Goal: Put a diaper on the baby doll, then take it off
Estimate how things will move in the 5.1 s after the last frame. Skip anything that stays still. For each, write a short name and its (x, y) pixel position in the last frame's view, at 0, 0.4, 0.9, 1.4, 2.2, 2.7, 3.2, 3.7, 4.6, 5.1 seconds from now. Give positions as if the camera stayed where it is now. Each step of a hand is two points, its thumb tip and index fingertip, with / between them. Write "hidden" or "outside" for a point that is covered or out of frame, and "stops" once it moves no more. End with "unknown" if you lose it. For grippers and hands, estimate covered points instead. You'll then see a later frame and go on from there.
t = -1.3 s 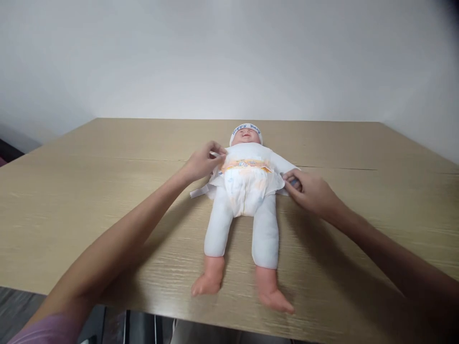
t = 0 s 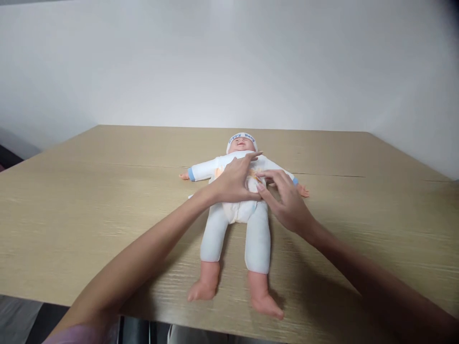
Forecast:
white diaper with orange print: (239, 204) (236, 196) (235, 199) (237, 198) (238, 196) (242, 197) (243, 197) (243, 199) (241, 196) (246, 191)
left hand: (265, 197)/(267, 157) (205, 193)/(196, 193) (207, 176)/(198, 181) (228, 161)/(229, 179) (223, 170)/(219, 167) (236, 246)/(229, 247) (238, 217)/(226, 221) (236, 216)/(227, 207) (225, 207)/(225, 202) (221, 173)/(214, 166)
right hand: (259, 186)/(256, 178) (248, 190)/(238, 175) (222, 182)/(221, 180) (223, 183)/(222, 162) (240, 174)/(239, 169) (249, 257)/(246, 260) (247, 219)/(254, 227) (250, 219)/(261, 211) (255, 218)/(259, 214) (266, 172)/(271, 171)

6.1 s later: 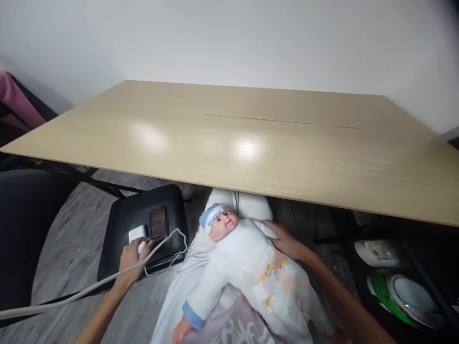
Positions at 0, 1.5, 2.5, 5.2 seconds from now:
baby doll in white outfit: (262, 270) (260, 265) (253, 245) hidden
white diaper with orange print: (285, 291) (279, 288) (282, 282) hidden
left hand: (155, 241)/(152, 241) (152, 233)/(150, 229) (284, 289)/(282, 263) (158, 230)/(151, 234)
right hand: (262, 236)/(255, 227) (260, 235)/(254, 226) (276, 243)/(272, 249) unknown

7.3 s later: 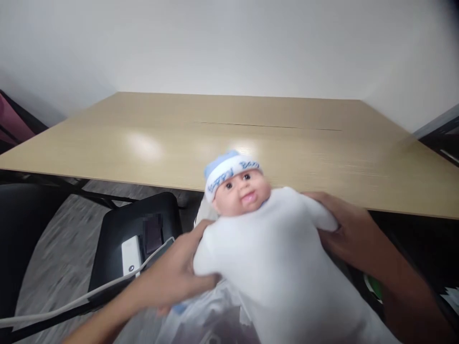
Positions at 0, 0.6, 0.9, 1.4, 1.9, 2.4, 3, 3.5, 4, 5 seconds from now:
baby doll in white outfit: (290, 287) (262, 177) (257, 160) (252, 138) (247, 123) (247, 127) (247, 122) stops
white diaper with orange print: hidden (268, 289) (268, 289) (268, 289) (268, 289) (268, 289) (268, 289) (268, 289) (266, 265) (290, 255)
left hand: (213, 276)/(224, 229) (233, 165)/(224, 161) (232, 150)/(220, 145) (230, 133)/(219, 128) (227, 120)/(218, 117) (225, 125)/(217, 120) (220, 142)/(215, 128) (187, 260)/(192, 257) (182, 268)/(182, 274) (269, 289)/(262, 257)
right hand: (305, 221)/(292, 203) (284, 162)/(284, 159) (279, 150)/(285, 146) (271, 134)/(278, 132) (263, 121)/(270, 119) (264, 125)/(271, 121) (271, 140)/(277, 127) (283, 250)/(284, 240) (272, 262)/(273, 253) (293, 229)/(291, 224)

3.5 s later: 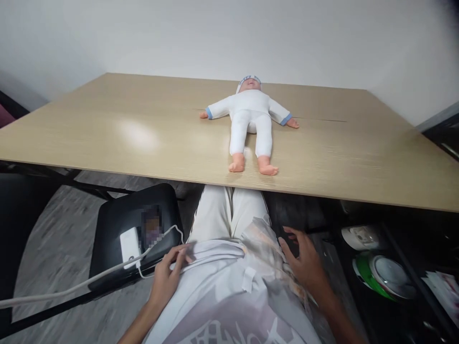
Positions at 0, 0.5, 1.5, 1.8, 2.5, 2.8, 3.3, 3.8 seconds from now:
white diaper with orange print: (269, 260) (263, 254) (285, 238) (283, 238) (265, 226) (264, 221) (248, 196) (244, 193)
left hand: (188, 252)/(193, 249) (182, 259)/(182, 264) (272, 280)/(263, 249) (283, 254)/(280, 244) (260, 231)/(257, 230) (259, 225)/(257, 224) (237, 196)/(233, 202) (240, 155)/(257, 142)
right hand: (283, 241)/(283, 231) (271, 251)/(272, 243) (297, 222)/(293, 216) (298, 202)/(297, 194) (313, 178)/(325, 170) (259, 188)/(258, 169) (242, 189)/(241, 168) (241, 190)/(240, 167)

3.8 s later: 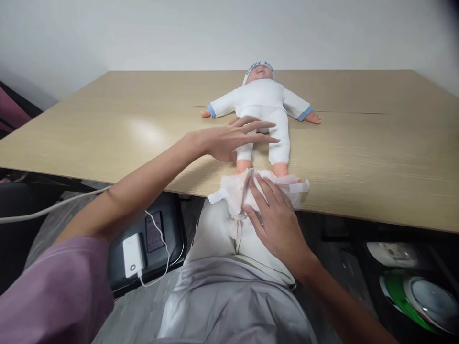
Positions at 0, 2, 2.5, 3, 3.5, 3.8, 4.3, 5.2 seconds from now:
baby doll in white outfit: (261, 105) (266, 94) (256, 83) (259, 101) stops
white diaper with orange print: (251, 212) hidden (251, 145) (251, 145) (251, 145) (253, 147) (257, 135) (261, 109)
left hand: (247, 163)/(269, 146) (285, 78)/(273, 72) (278, 107)/(284, 92) (234, 141)/(247, 130) (216, 148)/(242, 149) (236, 161)/(243, 150) (239, 131)/(241, 131) (254, 82)/(246, 97)

